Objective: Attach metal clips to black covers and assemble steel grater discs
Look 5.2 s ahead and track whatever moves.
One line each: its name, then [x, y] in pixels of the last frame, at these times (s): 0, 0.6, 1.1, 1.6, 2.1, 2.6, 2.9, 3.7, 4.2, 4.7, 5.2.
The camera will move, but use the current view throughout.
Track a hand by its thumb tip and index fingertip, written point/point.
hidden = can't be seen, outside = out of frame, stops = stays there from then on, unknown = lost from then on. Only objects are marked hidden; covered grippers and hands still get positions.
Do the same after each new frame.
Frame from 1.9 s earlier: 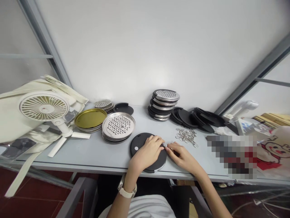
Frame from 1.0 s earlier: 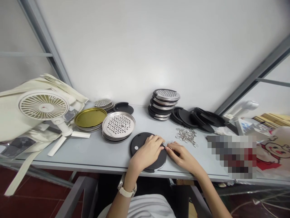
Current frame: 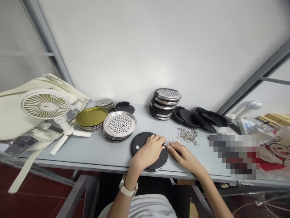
right hand: [168, 147]/[173, 156] [168, 146]/[172, 155] [169, 147]/[170, 152] [168, 147]/[166, 146] [167, 147]/[173, 156] [168, 147]/[173, 155] [168, 146]/[173, 154] [168, 147]/[172, 155] [167, 147]/[172, 155] [168, 147]/[172, 155] [168, 148]/[175, 156]

